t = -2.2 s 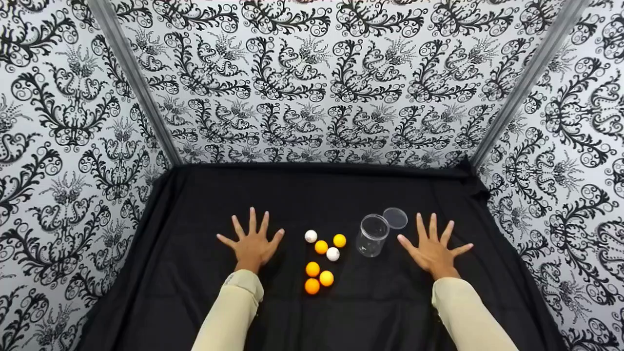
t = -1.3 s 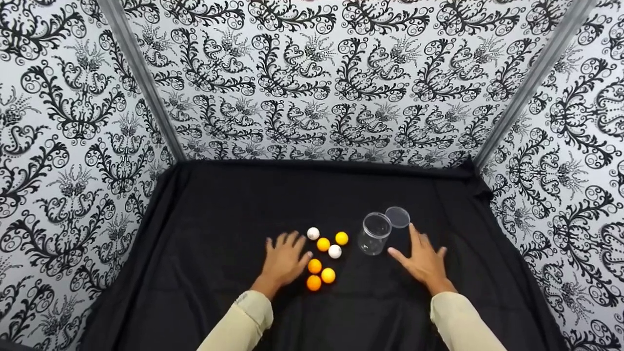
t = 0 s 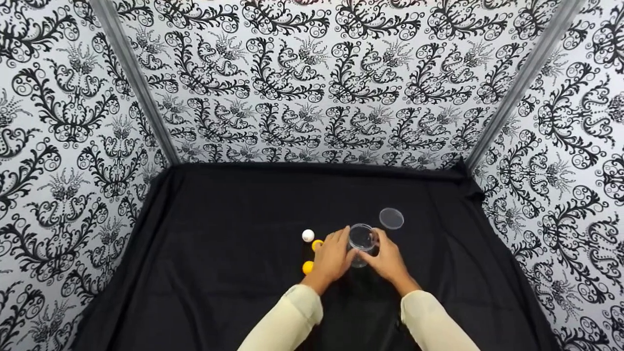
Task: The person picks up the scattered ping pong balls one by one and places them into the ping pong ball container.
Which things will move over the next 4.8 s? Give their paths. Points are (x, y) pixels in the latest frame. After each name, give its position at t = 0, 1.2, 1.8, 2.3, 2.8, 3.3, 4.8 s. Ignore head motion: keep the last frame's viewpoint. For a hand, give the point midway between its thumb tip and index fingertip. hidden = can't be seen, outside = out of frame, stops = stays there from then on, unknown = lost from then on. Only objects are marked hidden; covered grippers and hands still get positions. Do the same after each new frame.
clear plastic container: (359, 245) (349, 284) stops
orange ping pong ball: (309, 284) (309, 284) (309, 284) (309, 284) (308, 284) (308, 284) (340, 268)
left hand: (353, 241) (345, 284) (344, 283) (320, 282) (311, 287) (310, 286) (341, 271)
right hand: (365, 244) (354, 285) stops

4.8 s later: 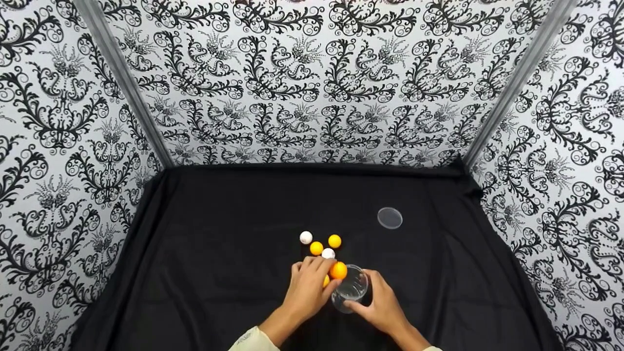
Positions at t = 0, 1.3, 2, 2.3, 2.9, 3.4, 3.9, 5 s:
orange ping pong ball: (338, 271) (350, 282) (349, 281) (348, 290) (352, 295) stops
left hand: (340, 274) (350, 285) (351, 285) (350, 285) (350, 284) (340, 268) (325, 261) (314, 273)

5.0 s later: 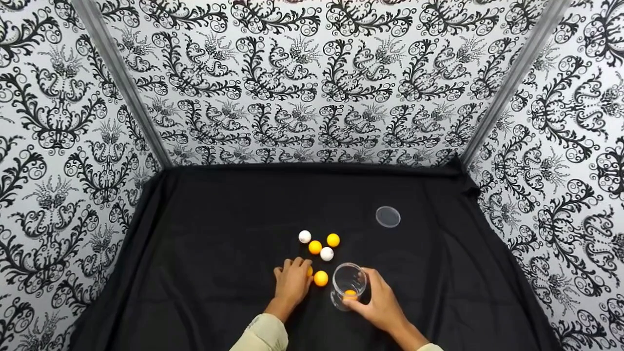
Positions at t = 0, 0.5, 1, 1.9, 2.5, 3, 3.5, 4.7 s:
orange ping pong ball: (308, 270) (307, 269) (313, 265) (338, 265) (351, 278) stops
left hand: (313, 272) (313, 271) (319, 266) (347, 266) (358, 279) stops

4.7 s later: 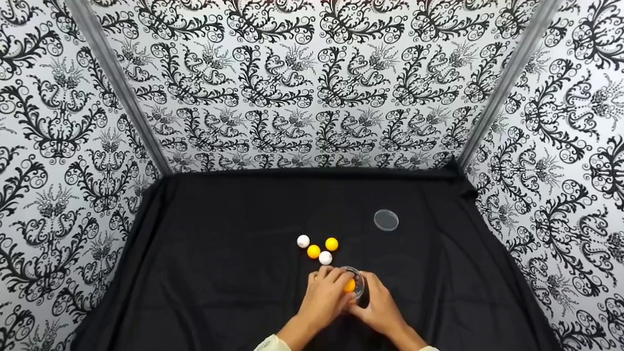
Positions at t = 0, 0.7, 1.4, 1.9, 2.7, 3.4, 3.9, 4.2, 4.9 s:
left hand: (355, 286) (356, 287) (355, 288) (356, 287) (338, 268) (327, 284) (326, 287) (326, 288) (327, 279)

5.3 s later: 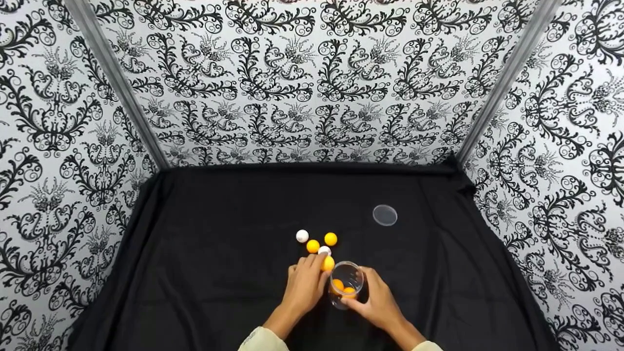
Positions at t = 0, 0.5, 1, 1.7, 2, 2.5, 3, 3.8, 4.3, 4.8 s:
orange ping pong ball: (328, 263) (340, 271) (351, 276) (352, 276) (352, 276) (346, 279) hidden hidden hidden hidden
left hand: (331, 266) (345, 273) (355, 278) (356, 278) (356, 278) (354, 276) (354, 278) (353, 277) (348, 264) (332, 250)

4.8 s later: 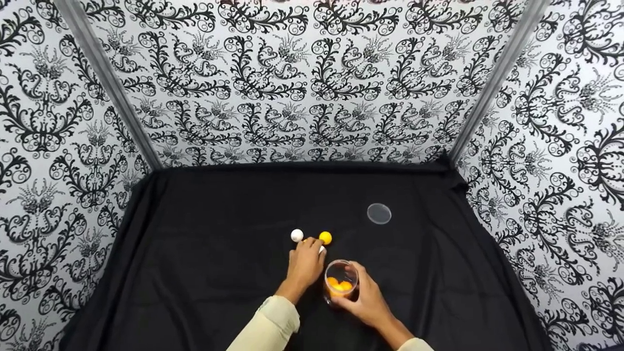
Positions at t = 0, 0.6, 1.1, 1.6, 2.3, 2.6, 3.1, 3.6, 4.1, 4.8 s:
white ping pong ball: (321, 251) (324, 254) (324, 261) (324, 250) (335, 264) (342, 274) stops
left hand: (327, 249) (326, 257) (326, 263) (328, 252) (341, 266) (348, 275) (348, 276) (348, 275) (347, 275) (344, 268)

